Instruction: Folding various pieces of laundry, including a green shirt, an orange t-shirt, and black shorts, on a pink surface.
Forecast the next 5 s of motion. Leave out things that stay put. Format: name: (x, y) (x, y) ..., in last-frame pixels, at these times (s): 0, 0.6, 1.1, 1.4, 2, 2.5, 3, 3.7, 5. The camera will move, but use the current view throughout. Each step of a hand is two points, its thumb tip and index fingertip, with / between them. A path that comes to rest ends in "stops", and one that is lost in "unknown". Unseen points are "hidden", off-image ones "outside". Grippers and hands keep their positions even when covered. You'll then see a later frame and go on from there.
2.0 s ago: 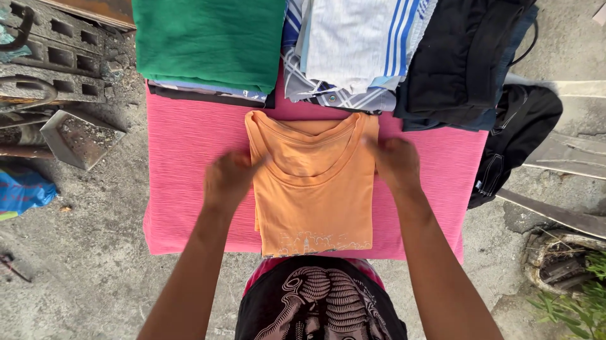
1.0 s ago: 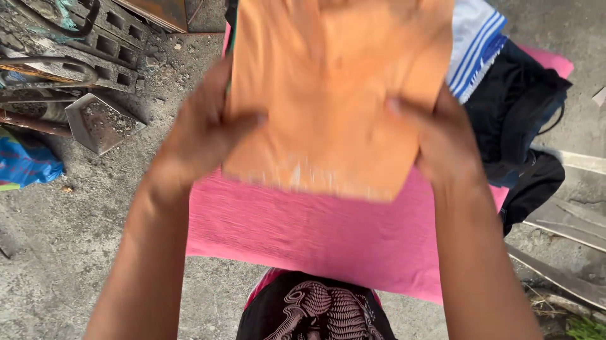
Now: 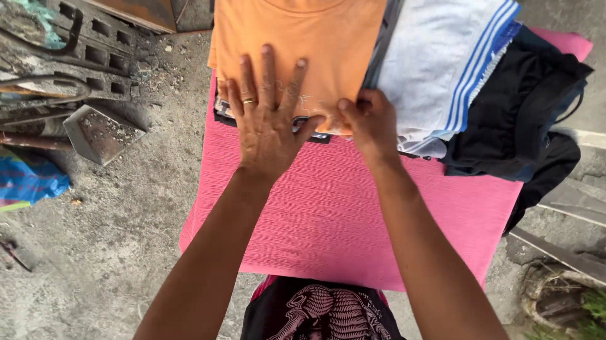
orange t-shirt: (295, 47) (307, 75) stops
black pants with white stitching: (549, 175) (549, 175) (549, 175) (549, 175) (506, 174) (521, 184) outside (452, 289) (383, 226)
left hand: (325, 117)/(302, 59) (341, 156)/(325, 117) (424, 223)/(431, 191) (444, 229)/(450, 198) (461, 234)/(459, 200) (475, 244)/(479, 213) (547, 270)/(568, 244) outside/(340, 313) (256, 266)/(257, 255)
right hand: (342, 102)/(349, 98) (385, 154)/(386, 145) (501, 200)/(498, 194) (501, 217)/(500, 213) (458, 229)/(462, 224) (504, 239)/(497, 231) outside/(594, 272) (503, 231)/(487, 222) (481, 237)/(482, 229)

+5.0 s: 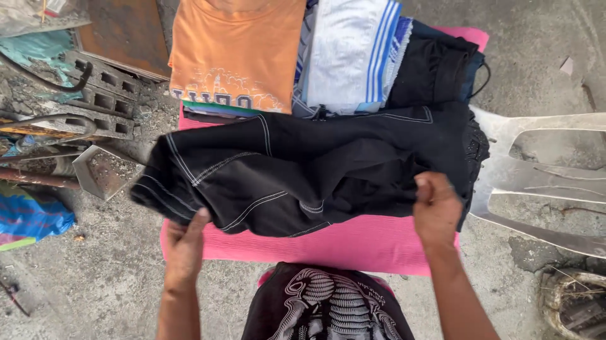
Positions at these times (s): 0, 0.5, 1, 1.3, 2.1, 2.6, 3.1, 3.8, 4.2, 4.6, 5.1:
black pants with white stitching: (317, 173) (278, 180) (328, 177) (329, 182) (298, 160) (340, 164) (343, 169) (333, 158) (325, 163) (318, 153) (319, 151)
left hand: (205, 213)/(206, 204) (128, 222)/(128, 214) (179, 185)/(170, 184) (198, 200)/(192, 188) (141, 136)/(139, 114) (224, 173)/(240, 152) (238, 185)/(252, 176) (178, 189)/(135, 178) (214, 212)/(165, 207) (262, 209)/(220, 194) (304, 212)/(290, 182)
right hand: (418, 183)/(419, 176) (485, 162)/(492, 153) (424, 174)/(440, 176) (327, 202)/(341, 197) (456, 140)/(453, 139) (418, 151)/(425, 142) (412, 182)/(438, 177) (342, 235)/(352, 237) (335, 243)/(340, 246) (336, 235)/(339, 242) (341, 236)/(343, 229)

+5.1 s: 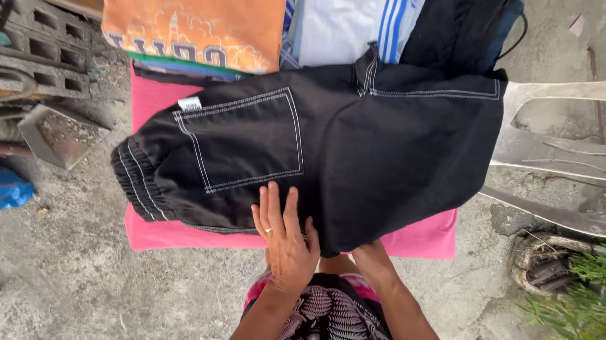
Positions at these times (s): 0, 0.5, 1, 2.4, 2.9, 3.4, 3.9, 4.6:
black pants with white stitching: (327, 151) (325, 154) (344, 160) (378, 168) (341, 171) (345, 173) (339, 165) (286, 150)
left hand: (308, 221)/(292, 190) (339, 252)/(322, 208) (347, 249)/(324, 211) (220, 218)/(201, 195) (269, 254)/(214, 228) (278, 255)/(317, 236) (249, 217)/(244, 190) (179, 204)/(181, 191)
right hand: (343, 233)/(344, 222) (346, 241)/(350, 246) (359, 238)/(351, 241) (502, 175)/(483, 165) (434, 219)/(430, 206) (486, 179)/(452, 169) (492, 186)/(481, 169) (369, 216)/(357, 227)

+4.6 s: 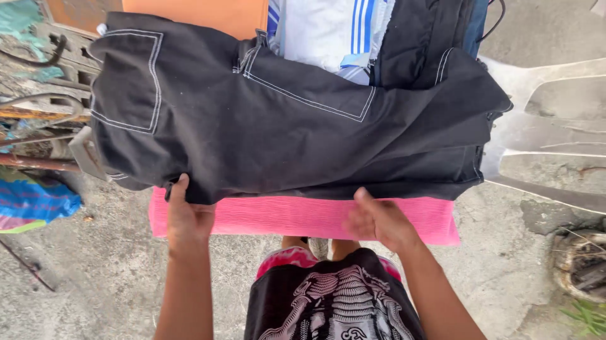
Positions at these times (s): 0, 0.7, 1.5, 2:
black pants with white stitching: (284, 127) (321, 129) (288, 130) (285, 139)
left hand: (186, 174)/(189, 166) (164, 176)/(176, 158) (170, 167)/(162, 135) (160, 184)/(162, 181)
right hand: (367, 191)/(357, 204) (498, 170)/(500, 172) (480, 165)/(475, 152) (418, 195)/(417, 193)

